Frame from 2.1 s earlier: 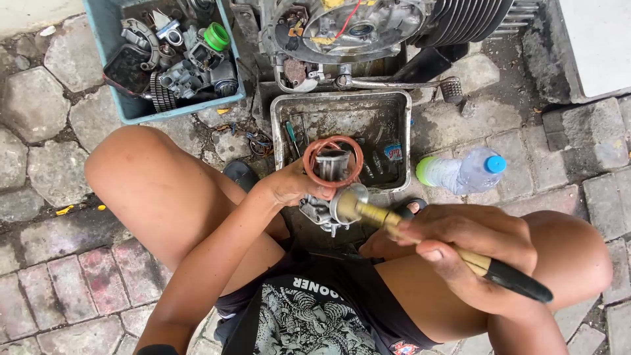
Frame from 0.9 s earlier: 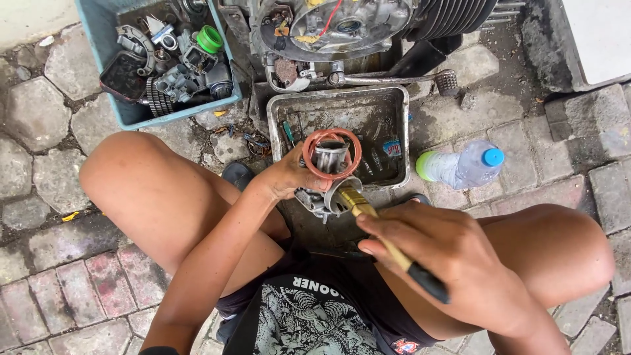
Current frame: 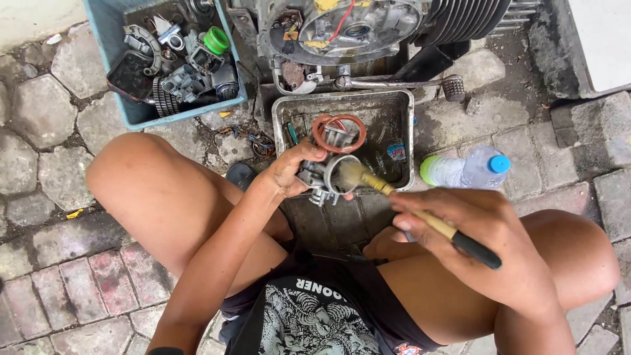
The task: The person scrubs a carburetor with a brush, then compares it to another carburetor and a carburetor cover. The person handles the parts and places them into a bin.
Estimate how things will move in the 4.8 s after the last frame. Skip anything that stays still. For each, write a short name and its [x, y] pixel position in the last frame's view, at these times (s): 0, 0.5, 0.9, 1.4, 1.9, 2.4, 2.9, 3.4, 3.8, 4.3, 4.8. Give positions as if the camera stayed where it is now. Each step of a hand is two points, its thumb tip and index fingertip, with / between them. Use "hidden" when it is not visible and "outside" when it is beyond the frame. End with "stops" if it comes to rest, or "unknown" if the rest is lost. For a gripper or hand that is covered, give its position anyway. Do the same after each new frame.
silver carburetor with orange hose: [328, 166] [329, 135] [317, 129] [317, 135] [321, 160] [317, 164] [316, 167] [316, 174] stops
wooden paintbrush with black tip: [418, 212] [470, 179] [452, 178] [438, 170] [405, 216] [395, 227] [397, 231] [404, 256] [376, 261] [373, 252] [367, 246]
left hand: [324, 157]/[352, 153] [323, 144]/[320, 117] [315, 146]/[311, 116] [318, 150]/[300, 97] [305, 153]/[301, 128] [286, 140]/[287, 143] [283, 156]/[292, 152] [286, 142]/[288, 147] [287, 138]/[286, 150] [287, 140]/[285, 147] [273, 193]/[296, 144]
right hand: [402, 227]/[394, 205] [465, 180]/[455, 155] [442, 178]/[437, 154] [426, 179]/[425, 163] [395, 228]/[381, 216] [388, 233]/[371, 213] [384, 235]/[371, 219] [379, 251]/[387, 249] [352, 266]/[366, 258] [354, 254]/[363, 252] [349, 251]/[344, 236]

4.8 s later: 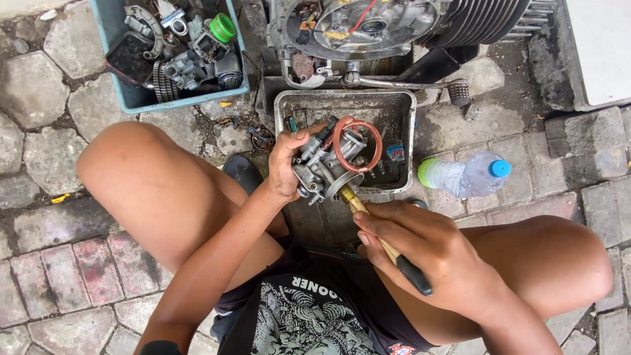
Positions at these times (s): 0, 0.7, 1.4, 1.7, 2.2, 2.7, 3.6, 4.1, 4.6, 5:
silver carburetor with orange hose: [329, 165] [313, 155] [321, 162] [325, 163] [334, 171] [335, 146] [329, 158] [326, 144] [319, 136] [324, 142]
wooden paintbrush with black tip: [383, 239] [419, 239] [468, 249] [437, 252] [375, 225] [373, 224] [408, 194] [400, 192] [417, 178] [420, 194]
left hand: [282, 184]/[307, 137] [280, 124]/[283, 131] [303, 132]/[340, 138] [302, 134]/[345, 141] [313, 145]/[323, 157] [321, 139]/[329, 122] [314, 149]/[326, 117] [310, 134]/[315, 110] [306, 132]/[308, 115] [307, 140]/[300, 107]
right hand: [363, 243]/[359, 228] [413, 249]/[409, 239] [465, 237]/[477, 250] [415, 257]/[438, 254] [352, 216]/[364, 218] [358, 219]/[372, 227] [398, 195]/[411, 200] [388, 199]/[400, 201] [412, 178]/[419, 180] [412, 203]/[412, 203]

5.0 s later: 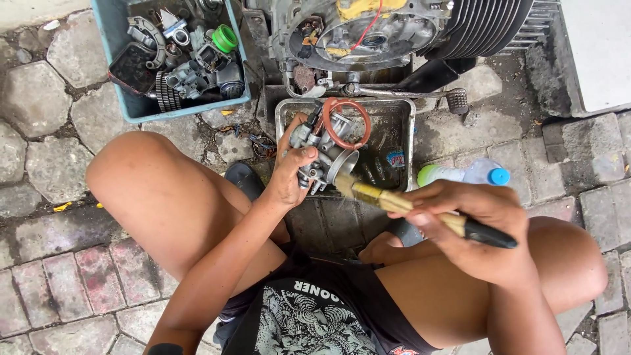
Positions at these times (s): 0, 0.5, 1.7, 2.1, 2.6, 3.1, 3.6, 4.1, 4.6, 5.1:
silver carburetor with orange hose: [325, 152] [319, 155] [321, 152] [322, 157] [323, 158] [313, 156] [316, 141] [319, 134] [327, 138] [325, 143]
wooden paintbrush with black tip: [422, 210] [424, 211] [415, 222] [429, 221] [427, 220] [436, 223] [429, 206] [421, 212] [402, 222] [405, 215]
left hand: [309, 151]/[301, 118] [308, 160]/[295, 120] [307, 154]/[295, 120] [310, 156]/[300, 121] [306, 159]/[295, 125] [304, 159]/[289, 119] [306, 140]/[298, 114] [314, 142]/[298, 126] [323, 147]/[305, 132] [324, 146]/[305, 134]
right hand: [414, 219]/[414, 219] [413, 214]/[422, 218] [406, 227]/[404, 228] [426, 218]/[417, 212] [430, 220]/[413, 199] [443, 226]/[423, 212] [435, 210]/[423, 197] [424, 215]/[414, 204] [406, 226]/[391, 215] [404, 222]/[392, 212]

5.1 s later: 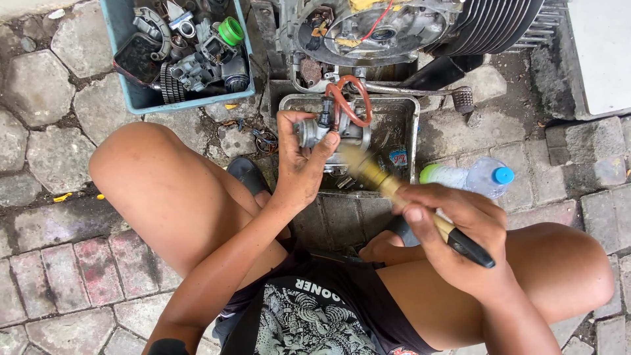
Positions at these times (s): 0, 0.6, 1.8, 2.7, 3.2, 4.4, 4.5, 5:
silver carburetor with orange hose: [333, 133] [327, 133] [327, 140] [322, 151] [322, 153] [292, 121] [290, 118] [289, 115]
wooden paintbrush with black tip: [414, 205] [414, 206] [435, 199] [423, 210] [423, 207] [381, 125] [377, 121] [371, 104]
left hand: [333, 135]/[314, 124] [321, 134]/[306, 132] [325, 144]/[307, 133] [285, 172]/[298, 138] [284, 169]/[297, 145] [280, 117]/[275, 114] [286, 115]/[261, 116] [294, 122]/[279, 119]
right hand: [413, 211]/[401, 202] [413, 212]/[400, 202] [433, 193]/[420, 189] [416, 215]/[403, 200] [415, 213]/[402, 197] [395, 107]/[389, 117] [391, 106]/[382, 110] [376, 105]/[387, 97]

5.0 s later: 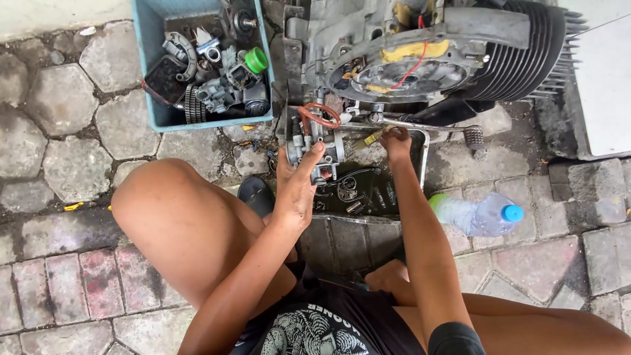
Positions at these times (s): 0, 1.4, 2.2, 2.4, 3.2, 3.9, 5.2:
silver carburetor with orange hose: [314, 147] [195, 144] [216, 127] [202, 128] [409, 153] [410, 153] [403, 129]
grey carburetor with green collar: [245, 71] [225, 64] [229, 76] [252, 125] outside outside outside
left hand: [320, 156]/[302, 150] [195, 147]/[191, 150] [217, 132]/[216, 130] [193, 134]/[198, 117] [420, 196]/[404, 115] [427, 172]/[358, 121] [397, 124]/[389, 109]
right hand: [387, 134]/[397, 128] [231, 64]/[274, 71] [247, 99]/[270, 70] [268, 149]/[288, 103] outside [624, 315]/outside [592, 284]/[609, 193]

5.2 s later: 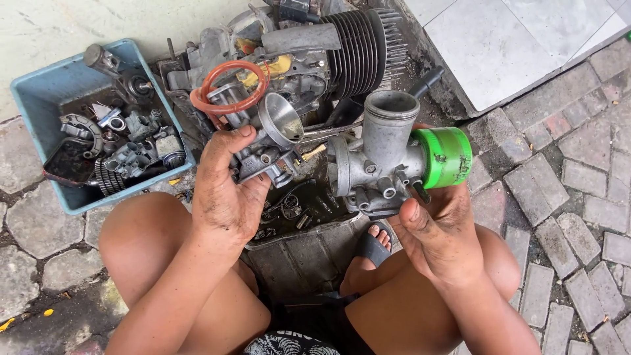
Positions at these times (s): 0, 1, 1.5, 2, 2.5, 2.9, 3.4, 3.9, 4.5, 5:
silver carburetor with orange hose: [258, 134] [263, 135] [265, 133] [284, 154] [297, 188] [308, 192] [309, 183] [310, 181] [317, 180] [317, 181]
grey carburetor with green collar: [394, 160] [375, 184] [388, 169] [417, 183] [408, 180] [402, 181] [396, 180] [394, 175] [408, 184] [406, 186]
left hand: [248, 132]/[242, 121] [260, 139]/[231, 128] [259, 132]/[235, 120] [257, 143]/[281, 127] [272, 173]/[329, 143] [291, 172]/[340, 148] [294, 163]/[340, 141] [294, 158]/[335, 137] [300, 156]/[337, 138] [301, 158]/[335, 147]
right hand: [408, 207]/[415, 133] [370, 220]/[426, 153] [425, 162]/[403, 160] [457, 161]/[436, 178] [443, 161]/[385, 162] [438, 164]/[382, 162] [434, 164]/[385, 170] [432, 163]/[392, 171] [458, 165]/[395, 166] [458, 164]/[394, 156]

